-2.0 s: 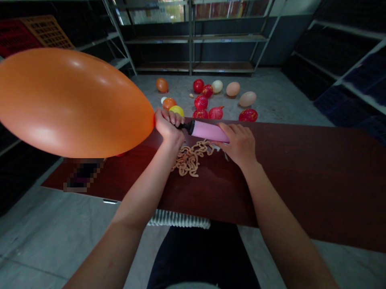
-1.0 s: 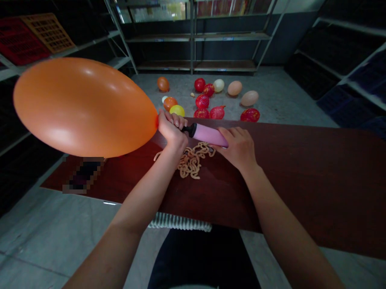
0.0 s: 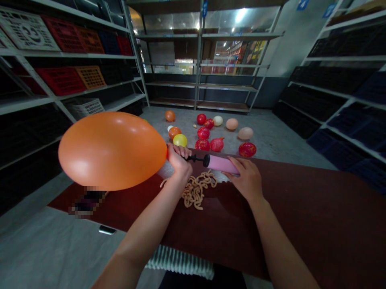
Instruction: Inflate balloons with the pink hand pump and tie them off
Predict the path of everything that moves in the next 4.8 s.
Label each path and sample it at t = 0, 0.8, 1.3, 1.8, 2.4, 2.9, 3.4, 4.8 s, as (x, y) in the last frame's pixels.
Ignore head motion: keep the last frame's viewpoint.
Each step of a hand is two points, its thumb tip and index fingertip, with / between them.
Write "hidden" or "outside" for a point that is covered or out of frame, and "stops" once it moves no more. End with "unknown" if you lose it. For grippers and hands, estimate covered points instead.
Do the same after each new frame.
orange balloon: (112, 151) (117, 147) (120, 151) (137, 145) (162, 121) (239, 146) (221, 146) (220, 143)
pink hand pump: (221, 164) (229, 162) (224, 162) (228, 184) (243, 215) (234, 211) stops
left hand: (169, 140)/(178, 154) (167, 138)/(173, 153) (173, 140)/(182, 155) (184, 144)/(191, 162) (182, 149)/(177, 163) unknown
right hand: (225, 170)/(228, 158) (235, 169)/(238, 155) (228, 168)/(231, 155) (206, 177)/(205, 165) (212, 219)/(207, 204) (208, 183)/(201, 164) (207, 182)/(202, 171) (213, 178)/(209, 177)

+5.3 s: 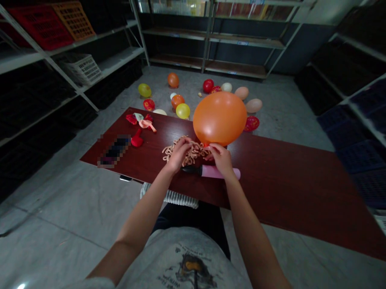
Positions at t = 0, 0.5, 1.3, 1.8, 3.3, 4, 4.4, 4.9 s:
orange balloon: (220, 119) (222, 121) (223, 121) (223, 121) (223, 121) (227, 123) (221, 121) (233, 121)
beige balloon tie: (194, 144) (201, 146) (203, 142) (204, 137) (218, 144) (219, 145) (222, 145) (218, 145)
left hand: (193, 144)/(192, 145) (201, 148)/(201, 145) (198, 141)/(200, 139) (197, 142)/(204, 135) (214, 151)/(220, 143) (212, 149)/(219, 146) (214, 150)/(220, 149) (213, 136)/(211, 136)
right hand: (209, 147)/(207, 146) (210, 148)/(207, 147) (210, 148)/(207, 148) (209, 147)/(206, 147) (215, 149)/(211, 147) (218, 148)/(209, 146) (226, 148)/(217, 145) (213, 148)/(210, 154)

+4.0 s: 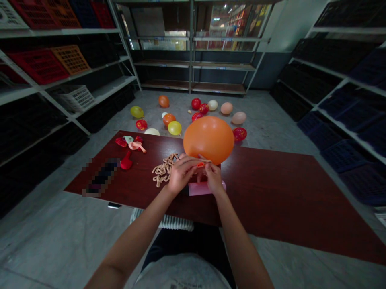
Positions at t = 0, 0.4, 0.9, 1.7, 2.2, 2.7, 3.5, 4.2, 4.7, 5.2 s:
orange balloon: (209, 140) (203, 139) (214, 138) (214, 138) (206, 136) (180, 136) (195, 137) (181, 138) (189, 141) (196, 143)
beige balloon tie: (204, 161) (207, 161) (204, 161) (196, 168) (208, 169) (207, 153) (191, 159) (192, 165) (195, 164) (186, 157)
left hand: (197, 166)/(204, 163) (200, 166)/(205, 165) (197, 153)/(197, 153) (195, 156)/(194, 155) (195, 155)/(194, 158) (201, 160)/(206, 161) (186, 157)/(187, 158) (189, 163)/(190, 163) (191, 157)/(195, 155) (186, 146)/(182, 152)
right hand: (204, 164)/(197, 162) (210, 163)/(204, 161) (199, 165)/(198, 170) (192, 169)/(191, 168) (207, 158)/(209, 165) (206, 149)/(211, 156) (195, 156)/(193, 161) (188, 157)/(187, 157) (187, 163)/(188, 161) (186, 161)/(186, 160)

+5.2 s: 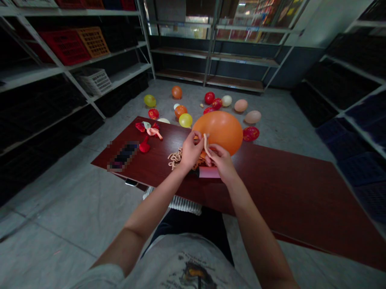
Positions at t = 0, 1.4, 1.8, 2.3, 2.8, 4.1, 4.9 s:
orange balloon: (218, 133) (216, 130) (215, 128) (216, 130) (228, 136) (234, 133) (235, 140)
beige balloon tie: (206, 145) (216, 141) (217, 142) (218, 148) (221, 149) (216, 148) (217, 151)
left hand: (207, 135)/(202, 141) (214, 147)/(221, 143) (215, 151)/(222, 145) (217, 149)/(216, 147) (221, 144)/(218, 148) (217, 142)/(213, 148) (217, 147)/(216, 145)
right hand: (206, 149)/(205, 149) (216, 145)/(214, 148) (218, 145)/(216, 149) (220, 147)/(218, 148) (222, 150)/(219, 148) (218, 155)/(214, 151) (220, 153)/(218, 152)

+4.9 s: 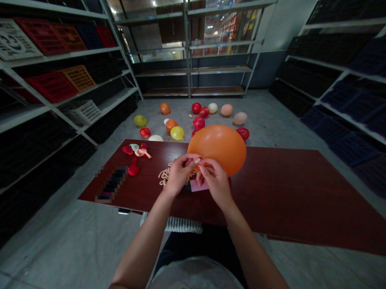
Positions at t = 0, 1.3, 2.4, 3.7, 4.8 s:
orange balloon: (217, 149) (203, 143) (205, 145) (201, 134) (201, 134)
pink hand pump: (200, 185) (200, 185) (200, 185) (200, 185) (187, 187)
red uninflated balloon: (133, 169) (133, 169) (133, 169) (133, 169) (143, 180)
beige balloon tie: (200, 164) (189, 164) (183, 162) hidden hidden
left hand: (199, 160)/(200, 158) (185, 154)/(189, 155) (174, 148)/(179, 150) (191, 138)/(189, 131) (146, 173)/(150, 168)
right hand: (202, 166)/(201, 164) (194, 168)/(196, 165) (193, 173)/(192, 170) (203, 172)/(199, 169) (193, 173)/(192, 173)

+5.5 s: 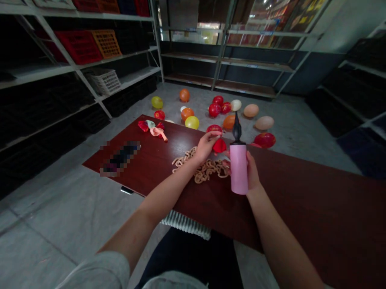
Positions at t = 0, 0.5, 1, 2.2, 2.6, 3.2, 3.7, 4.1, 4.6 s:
pink hand pump: (239, 163) (238, 159) (237, 164) (226, 176) (226, 175) (227, 175) (228, 174) (228, 174) (225, 176)
red uninflated balloon: (220, 145) (220, 146) hidden (195, 128) (192, 128) (201, 131) (202, 132) (202, 132) (199, 134)
right hand: (243, 151)/(226, 153) (247, 148)/(228, 147) (245, 150)/(225, 149) (221, 158)/(209, 165) (221, 159)/(210, 165) (223, 158)/(211, 167) (224, 157)/(211, 166) (225, 157)/(211, 167) (220, 159)/(212, 167)

